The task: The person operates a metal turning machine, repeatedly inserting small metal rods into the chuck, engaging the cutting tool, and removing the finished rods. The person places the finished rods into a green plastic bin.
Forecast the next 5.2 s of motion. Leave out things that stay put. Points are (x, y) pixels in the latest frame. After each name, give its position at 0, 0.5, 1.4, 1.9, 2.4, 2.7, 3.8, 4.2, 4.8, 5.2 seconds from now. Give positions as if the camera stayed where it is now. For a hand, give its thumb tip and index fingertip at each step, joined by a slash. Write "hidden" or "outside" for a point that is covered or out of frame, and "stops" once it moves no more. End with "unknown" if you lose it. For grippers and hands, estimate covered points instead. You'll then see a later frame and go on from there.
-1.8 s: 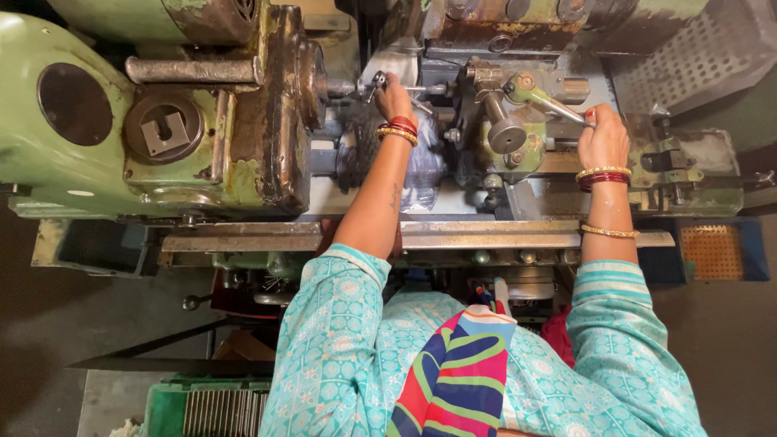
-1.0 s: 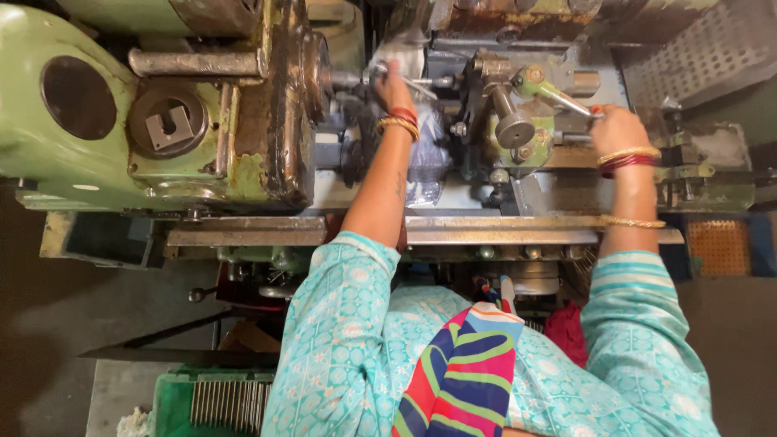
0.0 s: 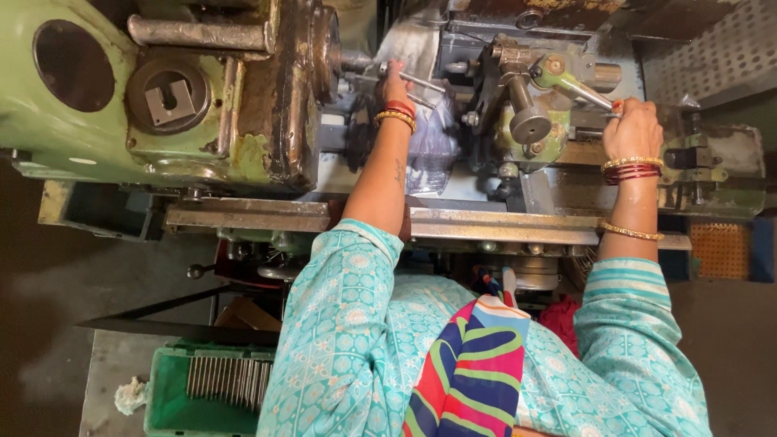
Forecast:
tailstock lever with black knob: (583, 91) (580, 88) (583, 92) (581, 94) (592, 92) (597, 79) (597, 79) hidden hidden hidden
steel rod: (418, 81) (373, 75) (416, 75) (415, 68) (416, 69) (412, 82) (216, 309) (210, 370) (230, 381) (247, 346)
steel rod: (415, 98) (421, 104) (412, 67) (413, 60) (413, 62) (414, 53) hidden hidden hidden hidden
small ring-shaped metal drive clamp: (381, 69) hidden hidden hidden hidden hidden (234, 294) (237, 331) (247, 383) (247, 335)
small ring-shaped metal drive clamp: (373, 80) (388, 71) (373, 63) (370, 58) (370, 59) (367, 53) hidden hidden hidden hidden
left hand: (388, 55)/(401, 57) (399, 64)/(401, 78) (379, 54)/(391, 56) (376, 50)/(389, 52) (373, 49)/(388, 51) (397, 43)/(400, 51) (233, 293)/(216, 298) (236, 340)/(225, 335) (259, 374)/(240, 369) (263, 350)/(249, 343)
right hand: (617, 114)/(621, 108) (615, 108)/(620, 105) (619, 104)/(621, 109) (605, 130)/(611, 122) (623, 127)/(621, 120) (756, 138)/(748, 127) (359, 285)/(362, 280) (265, 304)/(268, 312) (261, 358)/(266, 367) (282, 305)/(284, 308)

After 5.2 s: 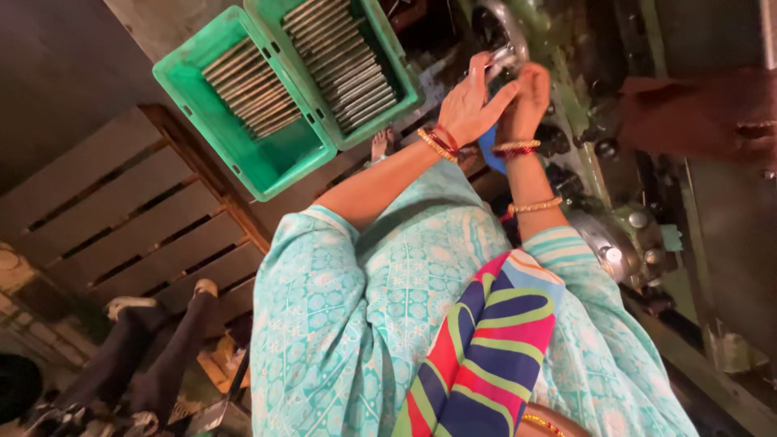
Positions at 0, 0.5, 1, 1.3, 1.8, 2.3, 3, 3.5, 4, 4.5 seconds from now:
steel rod: (483, 70) (335, 41) (341, 54) (342, 53) hidden hidden hidden hidden hidden hidden
steel rod: hidden hidden hidden hidden hidden hidden hidden (268, 103) (547, 79) (545, 133)
small ring-shaped metal drive clamp: (503, 61) (627, 149) (632, 160) (635, 157) (626, 144) (624, 137) (606, 115) (601, 90) (573, 63) (586, 94)
left hand: (508, 94)/(489, 70) (347, 50)/(351, 41) (354, 29)/(353, 31) (360, 46)/(356, 39) (369, 62)/(375, 59) (341, 58)/(351, 49) (293, 141)/(295, 138) (284, 113)/(274, 111) (554, 77)/(566, 53) (593, 105)/(599, 95)
right hand: (531, 70)/(524, 74) (632, 163)/(618, 165) (638, 178)/(625, 179) (643, 175)/(627, 176) (637, 166)/(623, 168) (628, 151)/(614, 154) (614, 130)/(600, 132) (601, 107)/(598, 111) (576, 83)/(563, 89) (578, 108)/(568, 116)

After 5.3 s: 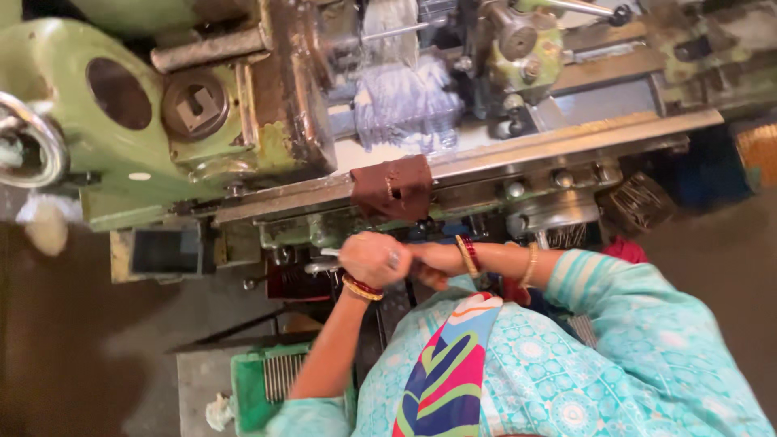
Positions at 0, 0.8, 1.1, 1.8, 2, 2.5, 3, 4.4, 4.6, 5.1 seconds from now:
steel rod: (393, 30) (393, 30) (393, 30) (393, 30) (393, 30) (440, 19) (428, 38) (410, 43) (381, 95) (289, 257)
steel rod: (350, 254) (432, 72) (441, 78) (439, 62) (439, 62) (435, 58) (429, 87) (415, 51) (415, 51) hidden
small ring-shaped metal drive clamp: (393, 259) (401, 41) (408, 54) (404, 41) (404, 42) (403, 40) (387, 72) (383, 57) (383, 57) hidden
small ring-shaped metal drive clamp: (361, 39) (361, 39) (361, 39) (361, 39) (361, 39) (390, 41) (394, 48) hidden hidden (193, 272)
steel feed handwheel: (552, 214) (552, 214) (552, 214) (552, 214) (552, 214) (552, 214) (552, 214) (552, 214) (555, 222) (574, 227)
left hand: (405, 245)/(393, 252) (410, 35)/(415, 45) (409, 54)/(418, 59) (407, 45)/(412, 51) (406, 45)/(408, 52) (410, 43)/(411, 48) (399, 51)/(399, 59) (445, 87)/(432, 85) (447, 67)/(443, 65) (199, 263)/(199, 261)
right hand: (397, 246)/(422, 265) (643, 16)/(641, 9) (612, 39)/(610, 39) (611, 39)/(611, 42) (609, 40)/(610, 42) (611, 45)/(610, 46) (609, 52)/(611, 51) (776, 93)/(762, 99) (683, 143)/(667, 145) (505, 229)/(502, 221)

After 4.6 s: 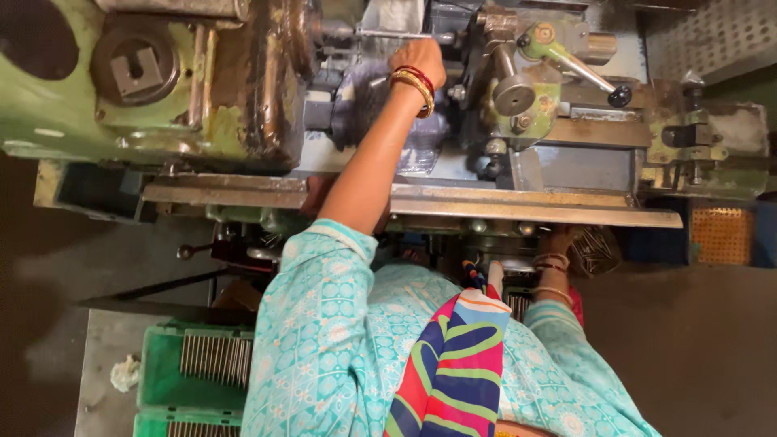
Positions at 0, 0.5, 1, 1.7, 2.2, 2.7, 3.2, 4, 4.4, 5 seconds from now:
steel rod: (348, 102) (280, 222) (200, 362) (229, 346) (233, 338) (245, 321) hidden hidden hidden hidden
steel rod: hidden hidden hidden hidden hidden hidden hidden outside (213, 333) (212, 321)
small ring-shaped metal drive clamp: hidden (88, 266) (212, 333) (218, 337) (220, 336) (279, 237) (328, 252) (293, 274) (218, 312) (214, 308)
left hand: (430, 65)/(427, 61) (86, 262)/(88, 257) (208, 338)/(190, 337) (229, 332)/(212, 329) (228, 323)/(214, 321) (255, 338)/(248, 335) (216, 376)/(219, 381) outside/(201, 433) (215, 340)/(215, 324) (210, 319)/(210, 313)
right hand: (650, 204)/(635, 201) (455, 255)/(454, 244) (234, 309)/(237, 313) (242, 316)/(246, 322) (243, 314)/(242, 320) (301, 233)/(305, 232) (350, 246)/(359, 245) (312, 266)/(321, 272) (237, 308)/(243, 314) (230, 313)/(226, 312)

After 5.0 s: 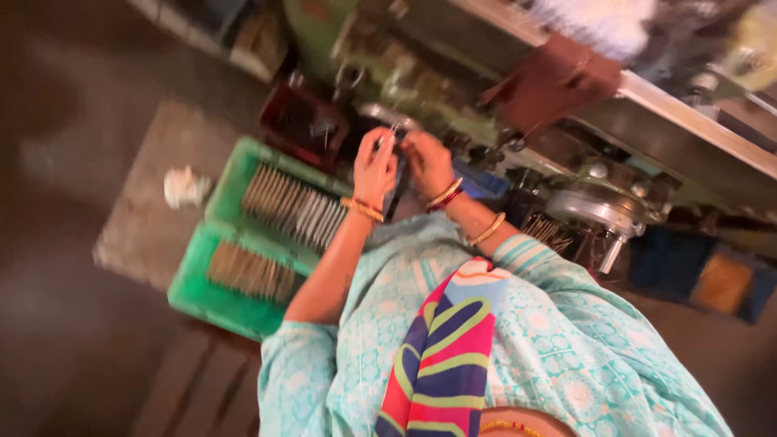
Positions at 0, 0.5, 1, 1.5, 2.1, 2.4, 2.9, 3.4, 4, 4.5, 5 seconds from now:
steel rod: (386, 146) (395, 164) (424, 148) (533, 91) (587, 13) (594, 5) outside outside outside outside (583, 11)
small ring-shaped metal drive clamp: (399, 131) (421, 149) (458, 144) (537, 92) outside outside outside outside outside outside outside
left hand: (389, 141)/(387, 137) (435, 138)/(418, 146) (472, 138)/(449, 140) (562, 77)/(535, 88) outside outside outside outside outside outside outside
right hand: (407, 145)/(405, 141) (432, 142)/(436, 173) (471, 145)/(469, 159) (695, 126)/(687, 126) outside outside outside outside outside outside/(772, 71) outside

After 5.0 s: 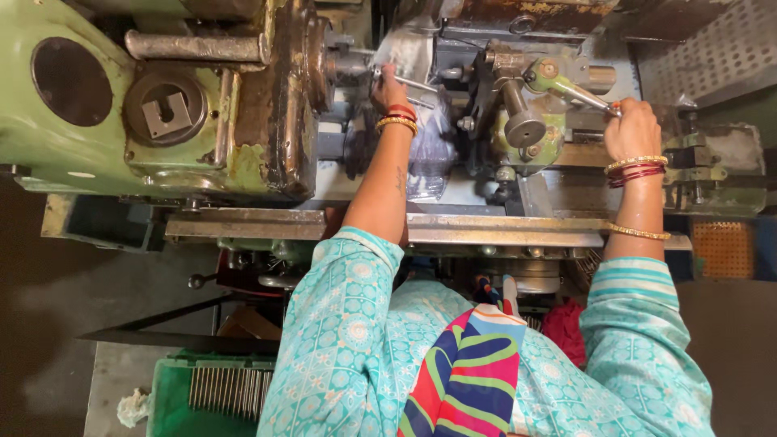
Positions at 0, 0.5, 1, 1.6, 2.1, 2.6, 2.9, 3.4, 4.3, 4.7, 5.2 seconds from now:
steel rod: (413, 84) (421, 87) (420, 75) hidden hidden hidden outside outside (211, 387) hidden hidden
steel rod: (415, 102) (414, 65) (413, 55) (399, 66) hidden hidden hidden hidden hidden hidden hidden
small ring-shaped metal drive clamp: (376, 69) hidden hidden hidden (308, 147) (206, 355) (205, 388) (199, 404) (263, 293) (333, 268) (315, 284)
small ring-shaped metal drive clamp: (375, 80) (374, 65) (370, 51) (360, 68) hidden hidden hidden hidden hidden hidden hidden
steel feed handwheel: (529, 276) (529, 276) (529, 276) (529, 276) (533, 266) (494, 308) (494, 308) hidden hidden hidden hidden
left hand: (388, 62)/(393, 67) (377, 48)/(390, 50) (377, 41)/(388, 48) (416, 64)/(408, 73) (330, 137)/(298, 117) (257, 316)/(237, 314) (267, 332)/(244, 331) (278, 338)/(251, 333) (280, 331)/(276, 329) (261, 361)/(263, 362) (286, 409)/(285, 404)
right hand: (618, 117)/(619, 108) (605, 125)/(611, 128) (611, 128)/(609, 114) (774, 192)/outside (611, 229)/(620, 225) (307, 291)/(312, 290) (280, 303)/(286, 310) (283, 319)/(290, 330) (331, 243)/(330, 246) (393, 226)/(397, 227) (376, 237)/(381, 240)

